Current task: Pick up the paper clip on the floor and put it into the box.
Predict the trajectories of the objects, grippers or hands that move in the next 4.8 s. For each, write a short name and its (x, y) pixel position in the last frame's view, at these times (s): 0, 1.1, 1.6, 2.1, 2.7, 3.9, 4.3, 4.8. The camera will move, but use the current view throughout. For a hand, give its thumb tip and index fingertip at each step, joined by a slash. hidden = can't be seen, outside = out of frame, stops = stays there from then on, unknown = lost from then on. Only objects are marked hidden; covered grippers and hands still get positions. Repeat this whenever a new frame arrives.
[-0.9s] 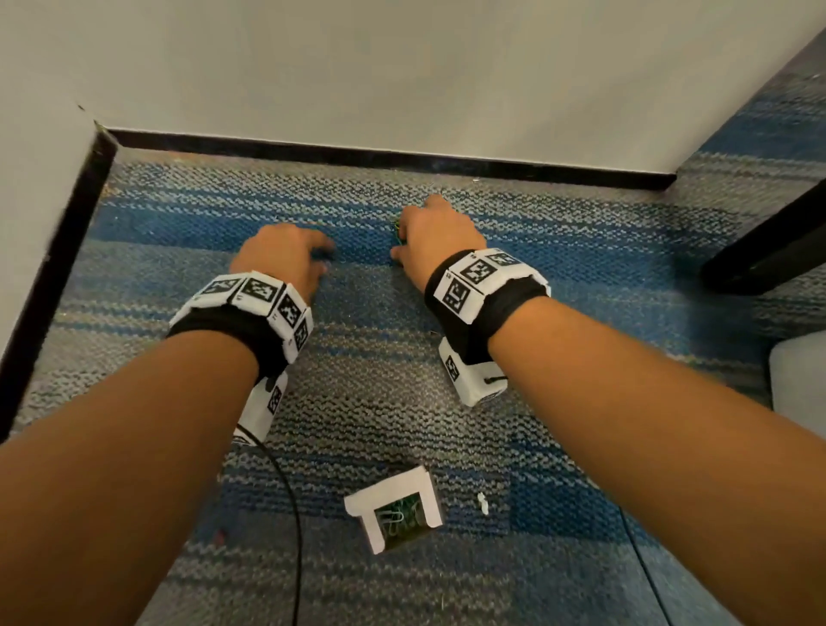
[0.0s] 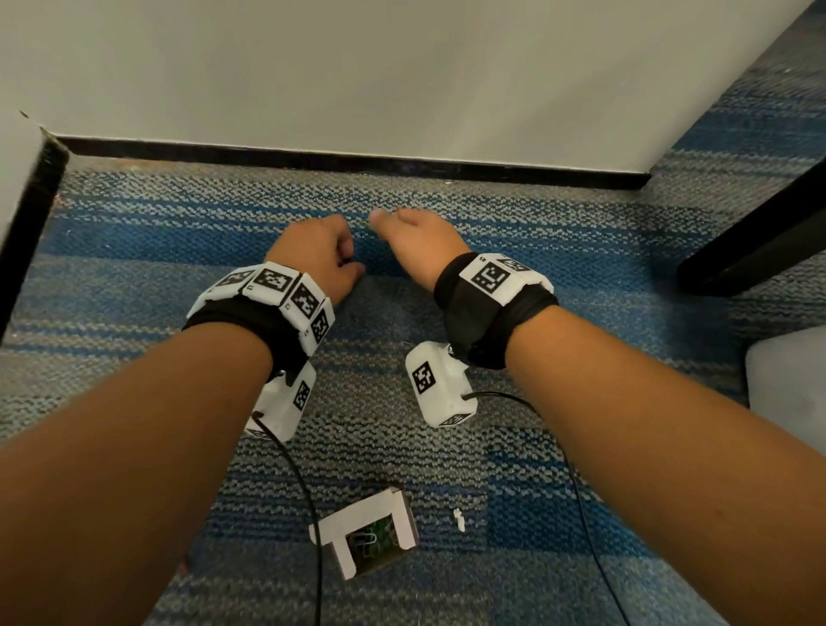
left hand: (361, 263)/(347, 253) (332, 292)/(303, 291) (273, 426)/(238, 436) (320, 568)/(317, 585) (343, 545)/(330, 554) (388, 587)/(352, 497) (391, 578)/(351, 488) unknown
right hand: (375, 212)/(379, 243) (398, 295)/(414, 279) (441, 356)/(433, 339) (424, 504)/(417, 512) (392, 524)/(384, 525) (408, 574)/(377, 515) (404, 536)/(376, 463) unknown

